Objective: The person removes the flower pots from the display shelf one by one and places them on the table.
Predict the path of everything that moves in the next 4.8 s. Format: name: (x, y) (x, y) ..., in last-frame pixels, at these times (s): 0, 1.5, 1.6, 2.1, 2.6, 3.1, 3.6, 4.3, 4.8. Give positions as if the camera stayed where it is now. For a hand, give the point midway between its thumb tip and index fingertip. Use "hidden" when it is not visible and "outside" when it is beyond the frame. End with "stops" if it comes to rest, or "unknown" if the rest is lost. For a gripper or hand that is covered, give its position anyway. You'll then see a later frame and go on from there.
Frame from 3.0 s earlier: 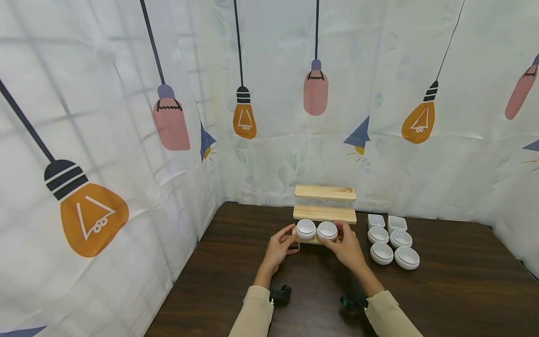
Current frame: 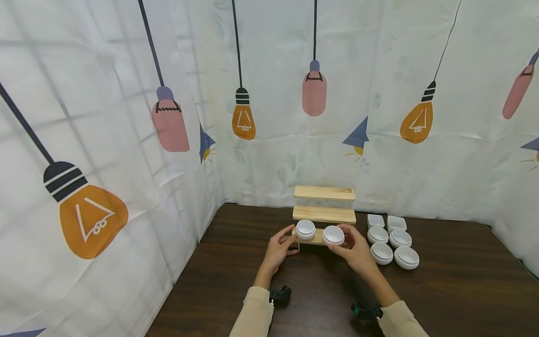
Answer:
round white ceramic flower pot: (334, 236) (357, 248) (359, 249) (367, 252) (371, 256) (376, 259) (380, 262) (382, 267) (384, 269)
right hand: (327, 238) (350, 251) (352, 251) (361, 253) (365, 257) (370, 261) (373, 264) (377, 269) (378, 272)

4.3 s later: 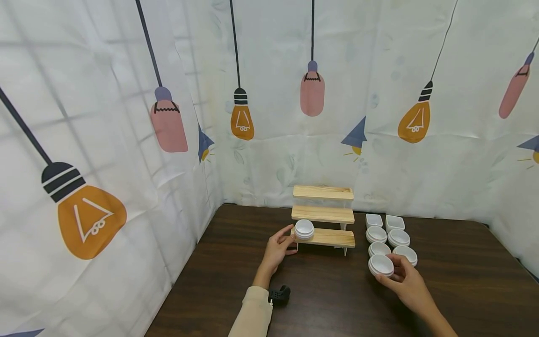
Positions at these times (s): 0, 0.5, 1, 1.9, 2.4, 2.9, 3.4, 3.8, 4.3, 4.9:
right hand: (375, 269) (377, 271) (378, 273) (378, 275) (378, 275) (378, 275) (378, 275) (382, 272) (379, 255) (334, 234)

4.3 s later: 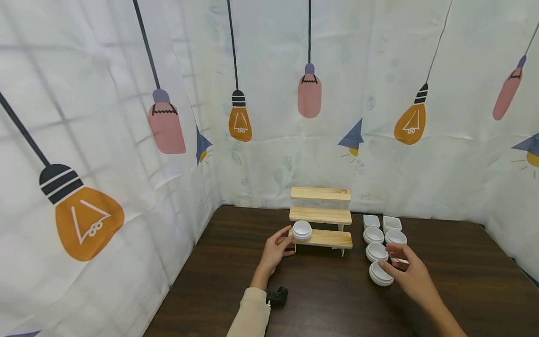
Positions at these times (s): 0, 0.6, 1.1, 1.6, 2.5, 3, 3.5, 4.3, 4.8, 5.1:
round white ceramic flower pot: (302, 230) (302, 230) (302, 230) (302, 230) (302, 230) (303, 230) (304, 231) (313, 237) (320, 241) (325, 243)
right hand: (376, 255) (332, 234) (307, 231) (297, 232) (295, 231) (296, 231) (296, 232) (306, 238) (313, 243) (317, 245)

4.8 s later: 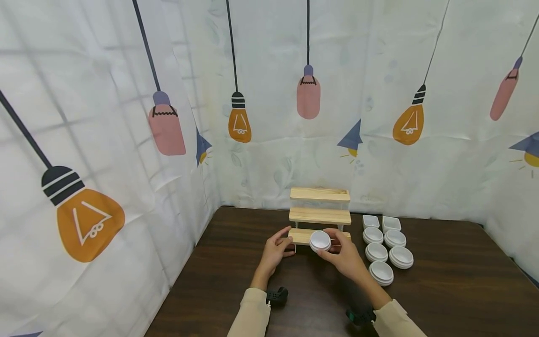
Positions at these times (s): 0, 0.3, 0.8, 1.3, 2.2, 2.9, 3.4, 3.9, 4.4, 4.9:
round white ceramic flower pot: (320, 242) (325, 244) (332, 247) (342, 250) (358, 253) (370, 257) (380, 259) (388, 263) (397, 263) (403, 266)
right hand: (312, 243) (317, 246) (324, 249) (335, 252) (352, 256) (365, 260) (375, 261) (385, 265) (393, 265) (399, 268)

